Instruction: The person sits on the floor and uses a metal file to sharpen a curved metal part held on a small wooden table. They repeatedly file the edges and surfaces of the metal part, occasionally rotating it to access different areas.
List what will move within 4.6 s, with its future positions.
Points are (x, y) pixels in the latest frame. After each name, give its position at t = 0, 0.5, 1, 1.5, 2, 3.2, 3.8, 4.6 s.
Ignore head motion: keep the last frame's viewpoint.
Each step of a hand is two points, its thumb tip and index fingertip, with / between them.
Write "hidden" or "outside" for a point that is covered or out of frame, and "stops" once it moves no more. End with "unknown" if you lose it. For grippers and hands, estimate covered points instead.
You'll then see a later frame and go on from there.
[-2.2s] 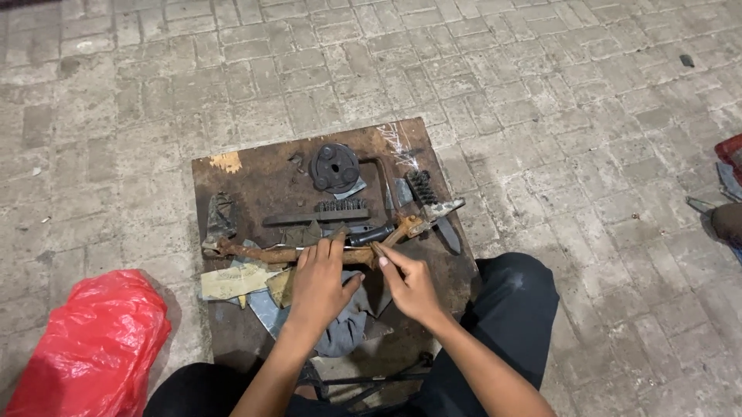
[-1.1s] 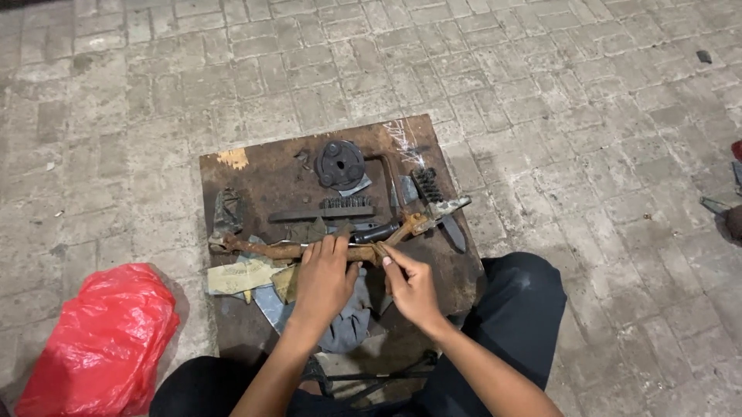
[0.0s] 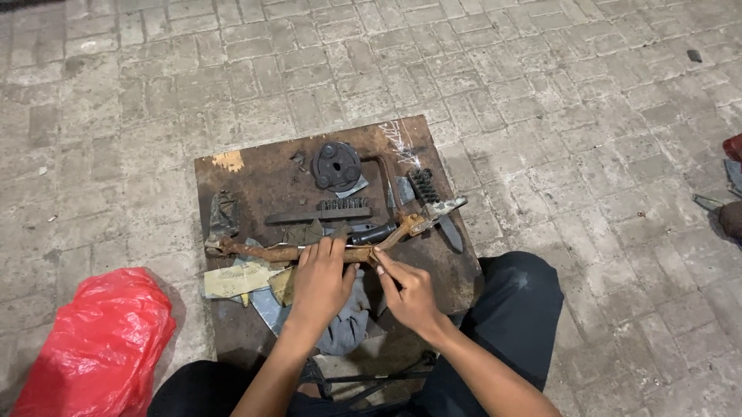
small thin metal file: (376, 259) (378, 256) (380, 252) (373, 261) (381, 256) (390, 251) (396, 248) (402, 233)
right hand: (382, 270)/(375, 249) (384, 265)/(377, 247) (387, 263)/(381, 243) (381, 272)/(373, 250) (388, 265)/(379, 246) (395, 262)/(388, 240) (403, 259)/(397, 236) (409, 244)/(405, 224)

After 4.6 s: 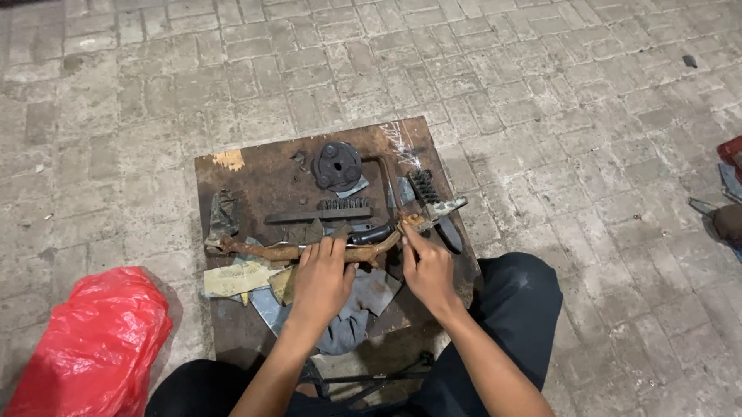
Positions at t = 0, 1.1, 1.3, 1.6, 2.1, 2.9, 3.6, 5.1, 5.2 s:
small thin metal file: (402, 233) (402, 229) (404, 236) (404, 230) (400, 231) (400, 232) (386, 243) (381, 246) (392, 236)
right hand: (410, 244)/(405, 224) (411, 240)/(405, 219) (411, 248)/(405, 230) (411, 239)/(402, 226) (409, 239)/(400, 228) (410, 237)/(399, 230) (396, 246)/(382, 244) (392, 248)/(378, 248) (400, 239)/(388, 239)

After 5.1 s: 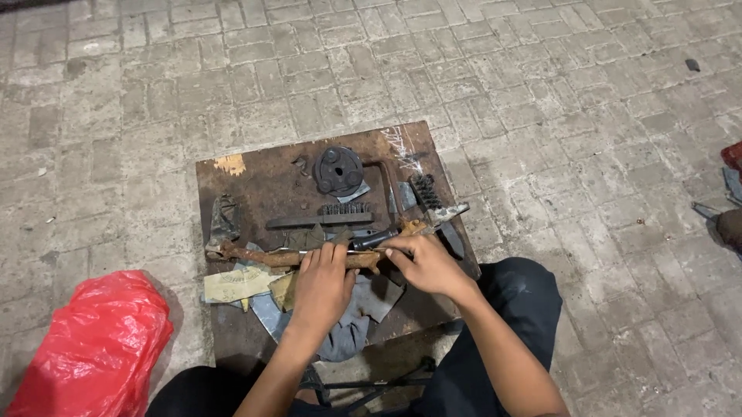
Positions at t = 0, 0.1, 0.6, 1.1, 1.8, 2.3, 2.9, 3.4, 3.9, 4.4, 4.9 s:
small thin metal file: (383, 249) (394, 239) (388, 248) (399, 238) (400, 230) (380, 252) (395, 238) (390, 246) (401, 230) (386, 246) (401, 236)
right hand: (393, 252)/(379, 251) (402, 243)/(390, 242) (398, 250)/(383, 246) (408, 244)/(396, 237) (410, 238)/(402, 230) (391, 258)/(376, 251) (407, 246)/(395, 236) (399, 254)/(389, 239) (411, 237)/(405, 224) (393, 249)/(380, 244) (408, 242)/(400, 232)

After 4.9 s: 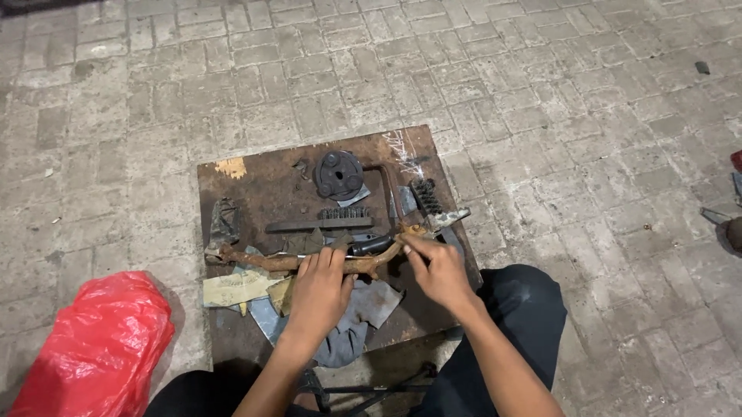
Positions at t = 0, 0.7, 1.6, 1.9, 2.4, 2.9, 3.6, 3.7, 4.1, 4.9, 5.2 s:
small thin metal file: (402, 242) (391, 257) (394, 256) (393, 255) (406, 242) (405, 247) (405, 243) (401, 237) stops
right hand: (409, 248)/(402, 238) (401, 265)/(390, 252) (399, 266)/(389, 252) (398, 263)/(388, 251) (415, 252)/(407, 239) (415, 257)/(407, 243) (416, 247)/(404, 240) (412, 244)/(400, 234) stops

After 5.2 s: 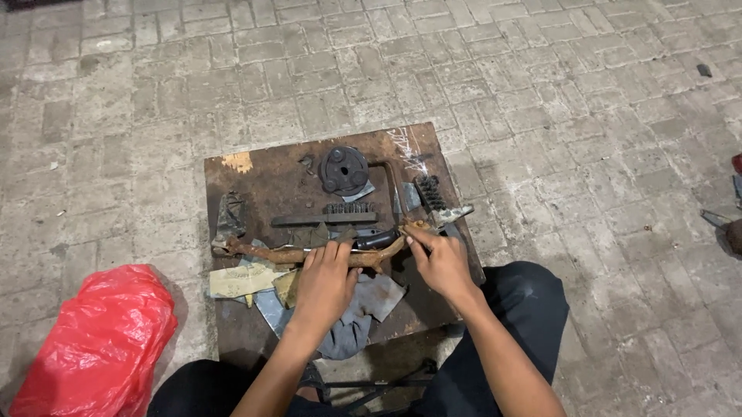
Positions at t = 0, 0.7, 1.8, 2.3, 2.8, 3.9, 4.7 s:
small thin metal file: (406, 235) (405, 233) (405, 233) (410, 238) (406, 237) (393, 247) (399, 241)
right hand: (414, 239)/(405, 228) (414, 242)/(405, 230) (413, 238)/(407, 232) (423, 241)/(412, 236) (415, 239)/(403, 235) (403, 252)/(389, 249) (409, 245)/(395, 243)

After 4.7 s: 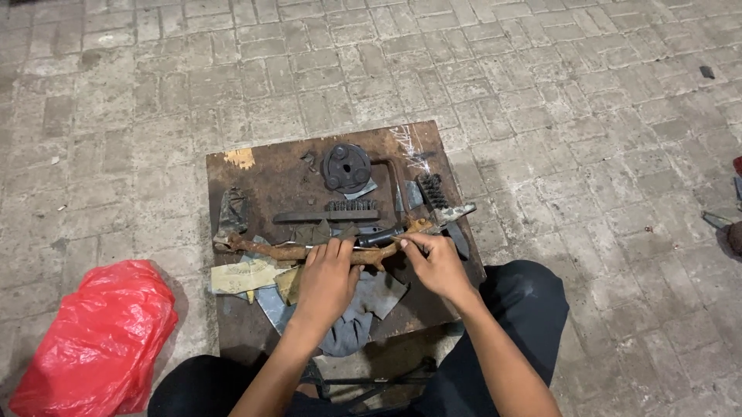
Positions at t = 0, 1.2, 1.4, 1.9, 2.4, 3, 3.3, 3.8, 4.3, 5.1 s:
small thin metal file: (400, 240) (401, 237) (401, 237) (390, 248) (396, 240) (389, 252) (388, 255) (402, 240) (390, 254) (402, 241)
right hand: (410, 243)/(397, 241) (409, 240)/(398, 237) (408, 242)/(395, 239) (400, 250)/(386, 245) (405, 243)/(394, 232) (395, 258)/(386, 249) (396, 260)/(387, 250) (409, 246)/(400, 236) (398, 259)/(389, 248) (411, 249)/(400, 236)

